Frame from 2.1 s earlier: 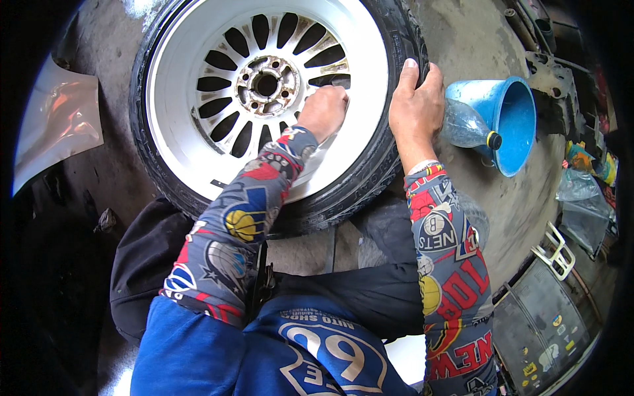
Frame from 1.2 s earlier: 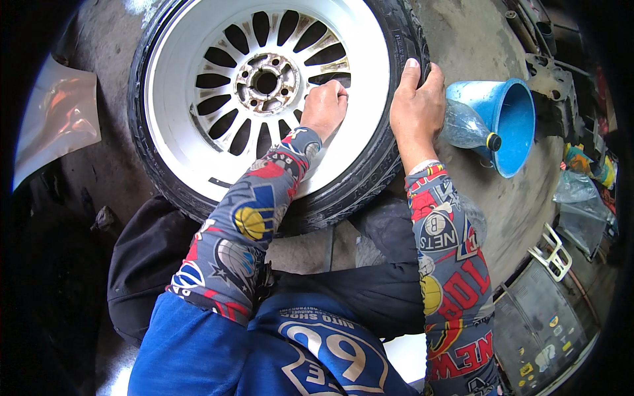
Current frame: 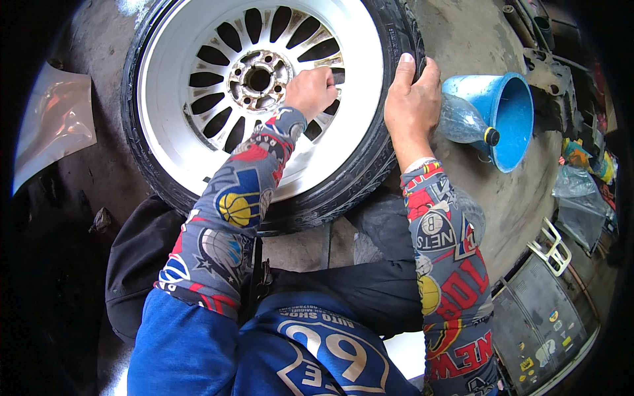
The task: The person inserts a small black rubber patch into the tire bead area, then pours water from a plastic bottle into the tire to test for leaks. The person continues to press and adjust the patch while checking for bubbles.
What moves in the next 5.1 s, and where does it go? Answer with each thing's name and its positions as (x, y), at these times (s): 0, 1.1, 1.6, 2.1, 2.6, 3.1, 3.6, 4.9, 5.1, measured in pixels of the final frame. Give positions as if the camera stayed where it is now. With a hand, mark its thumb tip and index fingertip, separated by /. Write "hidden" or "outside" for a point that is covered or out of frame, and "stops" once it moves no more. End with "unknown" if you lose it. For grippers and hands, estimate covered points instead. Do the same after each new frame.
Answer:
clear plastic bottle: (460, 120) (460, 120) (460, 120) (460, 120) (460, 120) (435, 123) hidden (104, 1) (98, 19)
small black patch: hidden hidden hidden (283, 82) (166, 157) (185, 156) (290, 238) hidden hidden
left hand: (329, 87)/(325, 86) (330, 84)/(328, 84) (317, 90)/(313, 87) (278, 91)/(275, 77) (173, 165)/(168, 166) (173, 177)/(197, 158) (280, 239)/(302, 212) (250, 100)/(94, 42) (223, 67)/(108, 25)
right hand: (406, 57)/(429, 60) (408, 58)/(429, 61) (408, 58)/(428, 60) (403, 55)/(426, 59) (428, 68)/(466, 63) (458, 102)/(470, 109) unknown

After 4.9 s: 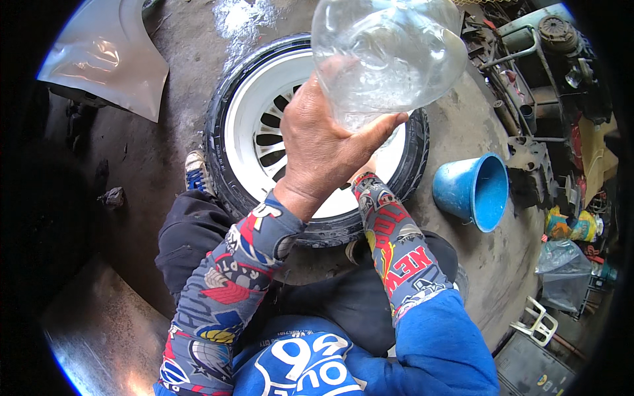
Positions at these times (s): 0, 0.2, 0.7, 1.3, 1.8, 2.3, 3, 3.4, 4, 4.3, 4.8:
clear plastic bottle: (381, 64) (364, 60) (379, 64) (392, 64) (372, 54) (354, 69) (295, 70) (295, 92) (338, 50) (350, 49) (263, 85)
left hand: (392, 116)/(359, 66) (391, 104)/(351, 60) (401, 104)/(358, 64) (405, 106)/(350, 57) (388, 97)/(337, 47) (360, 116)/(315, 71) (312, 102)/(282, 59) (339, 100)/(295, 60) (369, 110)/(305, 63) (392, 88)/(319, 45) (286, 120)/(235, 72)
right hand: (345, 164)/(353, 153) (330, 172)/(342, 157) (343, 169)/(346, 159) (359, 168)/(357, 166) (339, 175)/(340, 167) (320, 179)/(316, 172) (307, 183)/(299, 181) (307, 189)/(306, 186) (343, 183)/(349, 178) (393, 161)/(397, 144) (267, 205)/(276, 189)

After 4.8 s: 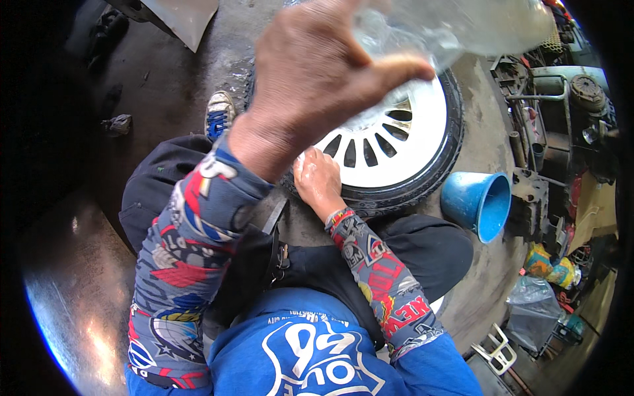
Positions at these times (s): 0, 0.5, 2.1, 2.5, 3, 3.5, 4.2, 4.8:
clear plastic bottle: (431, 35) outside outside outside (376, 21) (507, 53) (490, 76) (550, 115)
left hand: (428, 71)/(388, 11) outside outside outside (410, 29)/outside (529, 87)/(506, 24) (504, 97)/(467, 48) (385, 62)/(378, 51)
right hand: (295, 162)/(308, 149) (266, 90)/(279, 64) (397, 136)/(405, 129) (270, 107)/(278, 99) (307, 141)/(313, 147) (431, 136)/(463, 109) (481, 105)/(504, 91) (546, 118)/(548, 108)

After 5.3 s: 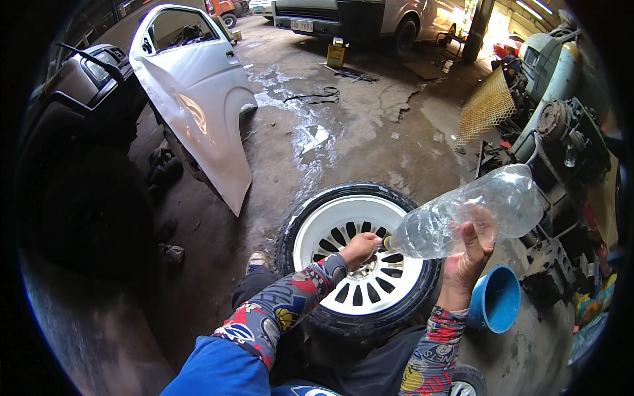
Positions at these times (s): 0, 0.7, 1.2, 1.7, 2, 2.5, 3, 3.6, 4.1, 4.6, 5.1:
clear plastic bottle: (466, 216) (463, 215) (469, 222) (481, 240) (499, 234) (463, 313) (433, 344) (426, 363) (430, 378) hidden hidden
small black patch: hidden hidden (381, 254) (369, 235) (332, 216) (280, 203) (306, 219) (324, 216) (349, 231) (355, 252) (362, 262)
left hand: (382, 241)/(385, 246) (383, 257)/(385, 249) (386, 247)/(393, 246) (380, 222)/(383, 222) (338, 204)/(344, 196) (278, 188)/(290, 183) (304, 212)/(311, 199) (332, 220)/(330, 218) (348, 237)/(347, 227) (350, 253)/(358, 241) (362, 264)/(365, 243)
right hand: (468, 223)/(477, 206) (463, 226)/(471, 205) (462, 221)/(479, 207) (512, 237)/(501, 234) (501, 264)/(496, 247) (460, 316)/(461, 308) (434, 350)/(422, 337) (417, 361)/(418, 359) (415, 392)/(415, 393) (415, 297)/(429, 281) (367, 272)/(370, 263)

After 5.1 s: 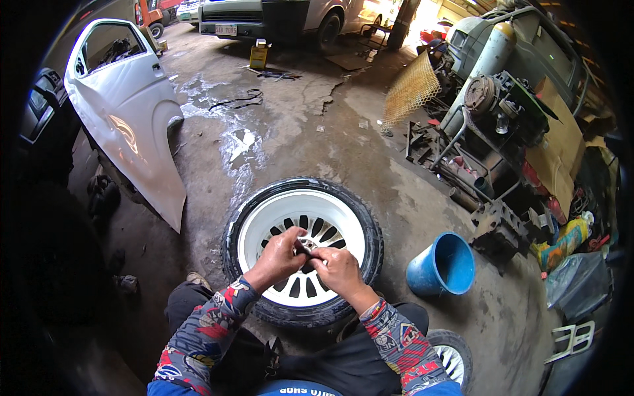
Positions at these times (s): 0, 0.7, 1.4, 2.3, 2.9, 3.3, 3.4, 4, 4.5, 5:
small black patch: (305, 252) (305, 253) (324, 233) (311, 251) (320, 251) (319, 249) (319, 251) (313, 241) stops
left hand: (305, 254)/(304, 234) (297, 235)/(301, 245) (303, 238)/(305, 236) (314, 243)/(311, 249) (312, 242)/(314, 241) (314, 242)/(315, 241) (317, 245)/(317, 244) (313, 237)/(309, 229) (312, 237)/(307, 232) (317, 235)/(314, 231)
right hand: (312, 261)/(313, 252) (315, 251)/(313, 252) (336, 242)/(331, 234) (317, 244)/(318, 242) (328, 236)/(325, 235) (331, 234)/(327, 232) (328, 235)/(325, 233) (306, 251)/(305, 232) (312, 247)/(309, 235) (317, 242)/(309, 235)

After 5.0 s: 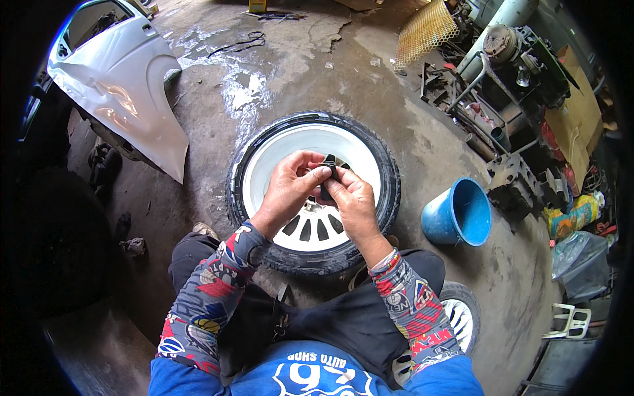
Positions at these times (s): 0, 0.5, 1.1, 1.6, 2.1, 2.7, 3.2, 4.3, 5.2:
car wheel with white rim and black tire: (314, 193) (314, 193) (314, 193) (317, 186) (311, 172) (266, 125) (243, 109) (253, 159) (311, 165)
small black patch: (328, 175) (311, 175) (262, 173) (262, 179) (272, 189) (199, 96) (193, 61) (185, 135) hidden
left hand: (328, 169)/(324, 165) (310, 163)/(310, 163) (270, 168)/(272, 171) (266, 179)/(267, 179) (271, 190)/(276, 186) (200, 96)/(200, 88) (201, 61)/(187, 63) (186, 131)/(188, 127) (281, 90)/(282, 85)
right hand: (328, 177)/(318, 170) (307, 192)/(301, 199) (407, 223)/(399, 228) (381, 247)/(368, 239) (382, 219)/(364, 212) (295, 130)/(304, 124) (270, 36)/(275, 44) (309, 220)/(314, 185) (399, 185)/(371, 171)

